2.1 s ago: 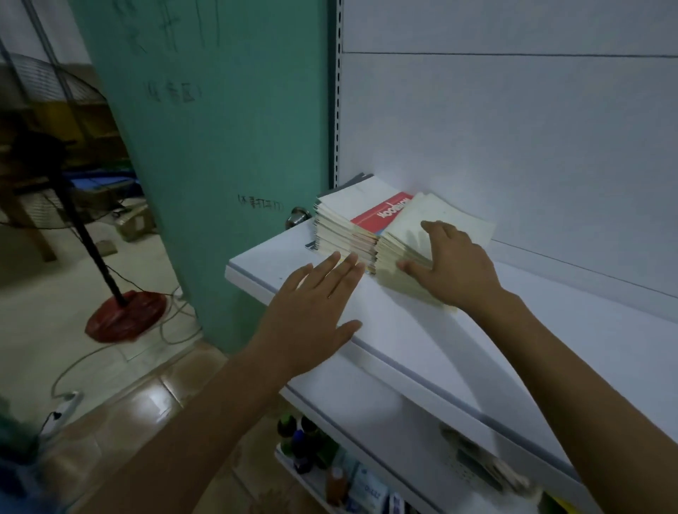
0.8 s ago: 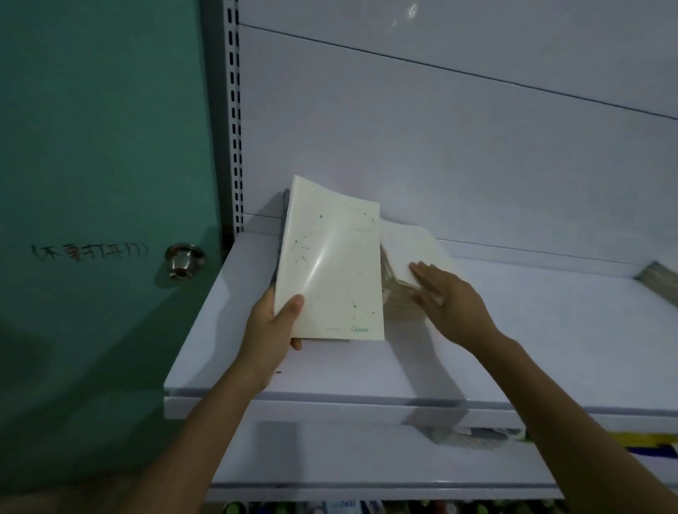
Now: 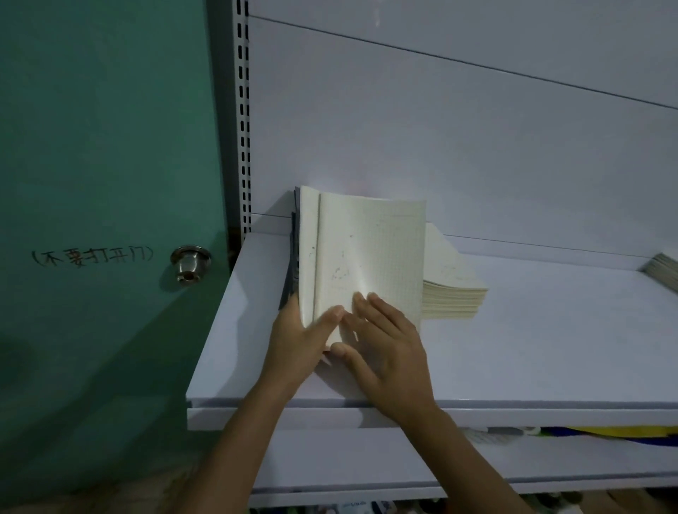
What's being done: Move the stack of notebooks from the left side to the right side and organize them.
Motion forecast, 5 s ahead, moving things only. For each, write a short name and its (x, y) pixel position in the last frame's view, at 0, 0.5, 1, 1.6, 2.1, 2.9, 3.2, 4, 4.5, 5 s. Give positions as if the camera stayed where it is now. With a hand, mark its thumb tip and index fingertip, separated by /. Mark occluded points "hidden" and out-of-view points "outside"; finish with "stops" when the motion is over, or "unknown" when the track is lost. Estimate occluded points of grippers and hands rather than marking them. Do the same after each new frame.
cream notebook with green constellations: (309, 249) (338, 253) outside outside outside outside outside hidden hidden hidden
cream notebook with pink constellations: (371, 267) (443, 294) outside outside outside outside outside outside outside hidden
left hand: (339, 301)/(329, 289) (401, 346)/(381, 313) outside outside outside outside outside outside outside (632, 428)/(586, 370)
right hand: (340, 336)/(342, 303) (513, 357)/(531, 322) outside outside outside outside outside outside outside (633, 387)/(597, 343)

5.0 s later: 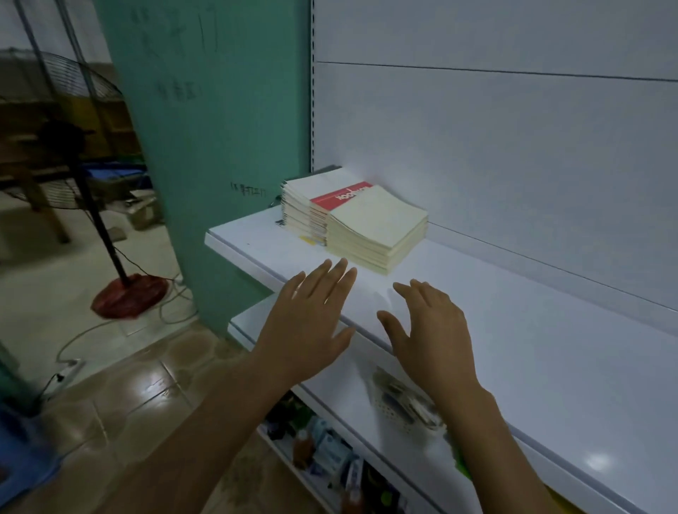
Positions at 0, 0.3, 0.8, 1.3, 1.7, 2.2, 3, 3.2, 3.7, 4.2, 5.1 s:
cream notebook with pink constellations: (378, 215) (378, 215) (373, 220) (346, 214) (321, 202) (305, 193) (284, 180) (308, 181) (487, 299) outside outside
beige notebook: hidden hidden hidden (353, 213) (358, 212) (293, 193) (262, 183) (289, 195) (491, 472) outside outside
left hand: (352, 331)/(345, 278) (321, 270)/(314, 238) (310, 216)/(323, 236) (294, 210)/(304, 205) (275, 206)/(281, 204) (273, 204)/(283, 207) (255, 215)/(260, 205) (263, 231)/(275, 215) (357, 468)/(411, 415) outside outside
right hand: (380, 313)/(396, 285) (337, 238)/(351, 217) (334, 224)/(357, 221) (322, 221)/(333, 215) (349, 241)/(357, 225) (279, 233)/(287, 217) (299, 233)/(325, 231) (299, 246)/(336, 260) outside outside outside

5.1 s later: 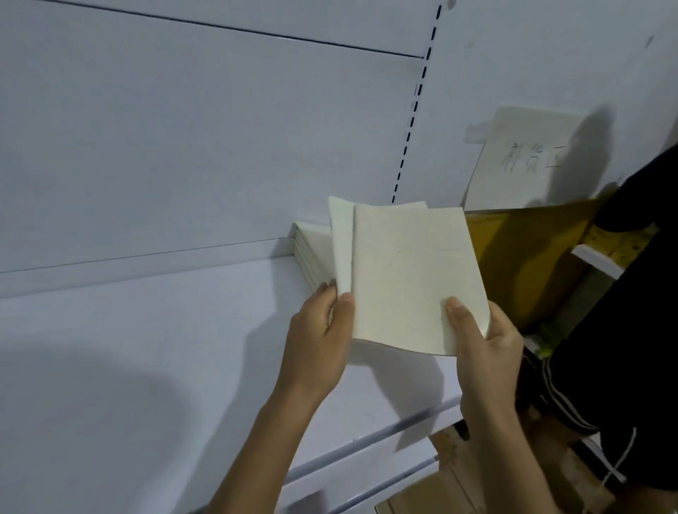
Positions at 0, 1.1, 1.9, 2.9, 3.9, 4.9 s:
beige notebook: (415, 278) (389, 242) (401, 239) (349, 374) hidden hidden
left hand: (347, 291)/(365, 308) (385, 286)/(318, 243) (376, 295)/(309, 249) outside unknown
right hand: (456, 297)/(458, 296) (389, 253)/(384, 245) (399, 291)/(393, 251) outside unknown

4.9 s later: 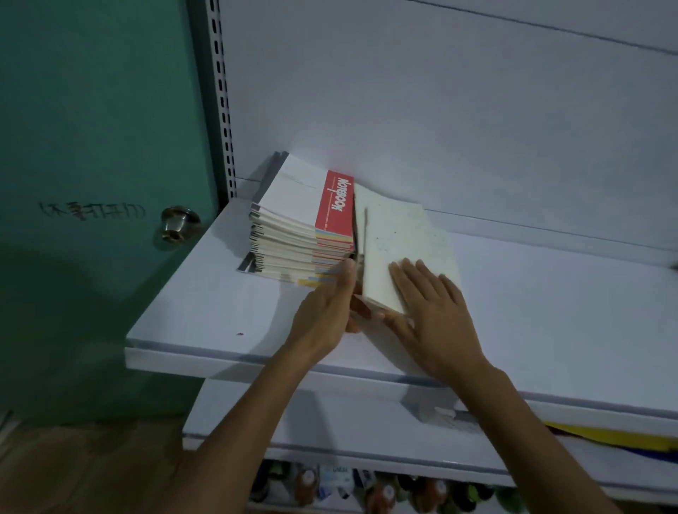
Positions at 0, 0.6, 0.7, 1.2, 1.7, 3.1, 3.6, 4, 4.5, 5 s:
cream notebook with green constellations: (403, 254) (315, 254) (304, 240) (301, 242) (266, 221) outside outside outside outside outside
cream notebook with green constellations: hidden (370, 233) (370, 233) (378, 218) (326, 253) outside outside outside outside outside
left hand: (352, 257)/(373, 283) (274, 263)/(279, 257) (264, 257)/(270, 251) (268, 259)/(271, 252) (276, 257)/(278, 249) outside outside outside outside outside
right hand: (381, 302)/(395, 264) (385, 277)/(402, 237) (363, 275)/(395, 221) (420, 222)/(406, 234) (287, 308)/(297, 282) outside outside outside outside outside

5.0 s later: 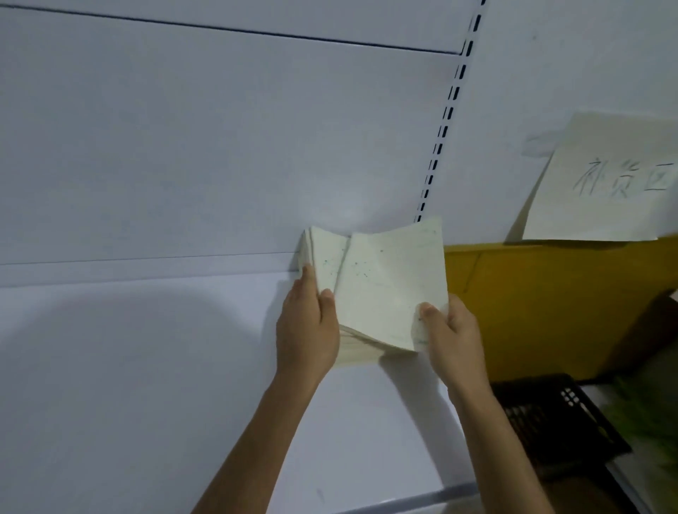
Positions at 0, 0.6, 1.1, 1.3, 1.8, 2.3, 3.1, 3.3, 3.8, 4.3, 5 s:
cream notebook with green constellations: (392, 284) (385, 268) (371, 279) (369, 280) (372, 281) (371, 282) hidden hidden hidden hidden hidden
left hand: (324, 285)/(317, 259) (373, 322)/(319, 272) (366, 319)/(312, 268) (368, 321)/(310, 269) (365, 322)/(316, 277) (262, 359)/(230, 303) unknown
right hand: (426, 300)/(421, 294) (413, 269)/(405, 279) (412, 261)/(374, 275) (406, 262)/(380, 273) (392, 287)/(380, 272) (307, 326)/(326, 272) outside outside outside outside outside

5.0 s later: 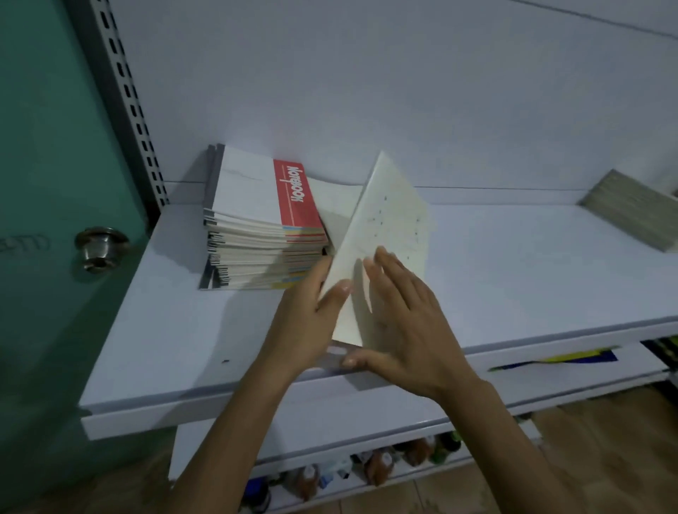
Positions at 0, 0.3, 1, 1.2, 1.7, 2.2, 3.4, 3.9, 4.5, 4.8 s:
cream notebook with blue constellations: (383, 246) (299, 231) (295, 236) (266, 222) (263, 208) (375, 216) outside outside (608, 191) (607, 202)
cream notebook with pink constellations: (335, 205) (335, 205) (345, 193) (322, 225) (312, 231) (519, 273) outside outside outside outside
left hand: (348, 276)/(357, 252) (255, 265)/(253, 241) (256, 262)/(253, 239) (256, 260)/(251, 238) (270, 265)/(259, 252) (467, 329)/(450, 292) outside outside outside/(665, 168) outside
right hand: (340, 346)/(365, 257) (374, 215)/(382, 190) (363, 229)/(361, 200) (303, 290)/(302, 251) (283, 298)/(277, 282) (584, 331)/(537, 304) outside outside outside outside

